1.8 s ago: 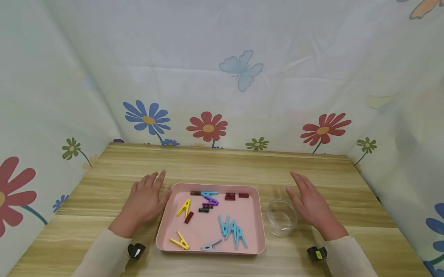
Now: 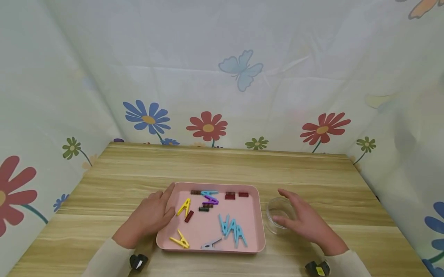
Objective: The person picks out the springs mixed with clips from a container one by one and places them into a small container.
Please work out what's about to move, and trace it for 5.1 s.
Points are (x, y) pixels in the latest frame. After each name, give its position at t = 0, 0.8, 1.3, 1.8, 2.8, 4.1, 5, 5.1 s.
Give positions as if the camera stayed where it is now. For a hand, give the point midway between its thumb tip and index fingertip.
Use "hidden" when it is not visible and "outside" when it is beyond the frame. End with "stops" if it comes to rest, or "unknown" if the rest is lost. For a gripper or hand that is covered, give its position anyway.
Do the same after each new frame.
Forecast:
pink plastic tray: (211, 218) (211, 217) (211, 217) (212, 211) (213, 207) stops
small clear plastic cup: (280, 215) (281, 216) (281, 215) (280, 209) (275, 203) stops

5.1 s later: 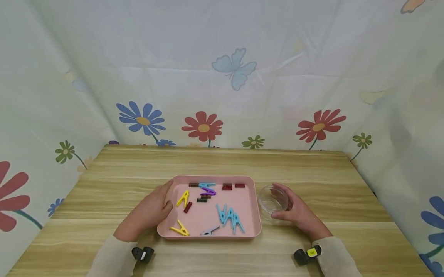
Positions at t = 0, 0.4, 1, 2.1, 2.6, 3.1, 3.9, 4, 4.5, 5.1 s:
left hand: (169, 189) (169, 189) (174, 191) (185, 197) (188, 202) stops

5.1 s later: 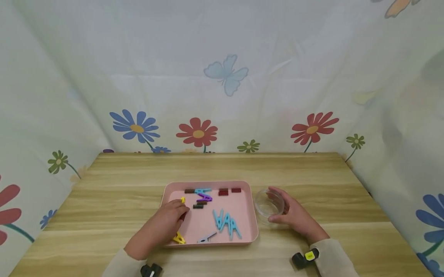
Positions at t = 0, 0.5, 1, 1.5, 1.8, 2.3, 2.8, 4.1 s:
dark red spring: (183, 215) (183, 215) (184, 214) (186, 212) (188, 212) (192, 211) (195, 211) (207, 211)
left hand: (184, 212) (184, 211) (184, 210) (185, 208) (188, 209) (192, 208) (196, 209) (206, 210)

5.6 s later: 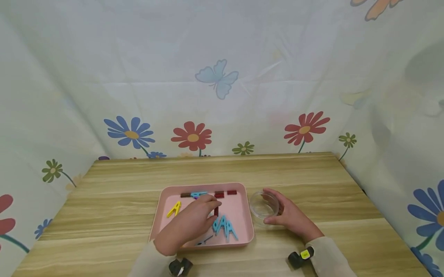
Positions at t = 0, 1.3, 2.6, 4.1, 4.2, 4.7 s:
dark red spring: (216, 211) (229, 209) (241, 209) (254, 207) stops
left hand: (215, 209) (228, 208) (240, 207) (253, 206) stops

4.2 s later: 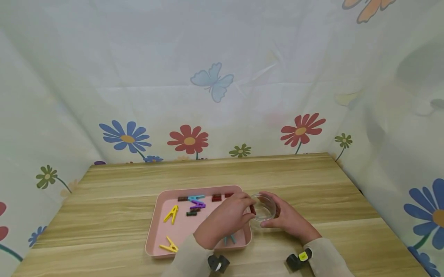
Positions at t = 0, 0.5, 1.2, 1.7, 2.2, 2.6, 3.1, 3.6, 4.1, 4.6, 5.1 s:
dark red spring: (253, 209) (254, 209) (254, 209) (254, 209) (251, 212) (251, 220) stops
left hand: (250, 209) (252, 208) (251, 207) (251, 208) (250, 206) (247, 204) (243, 199) (240, 196) (235, 192) (232, 190) (232, 190)

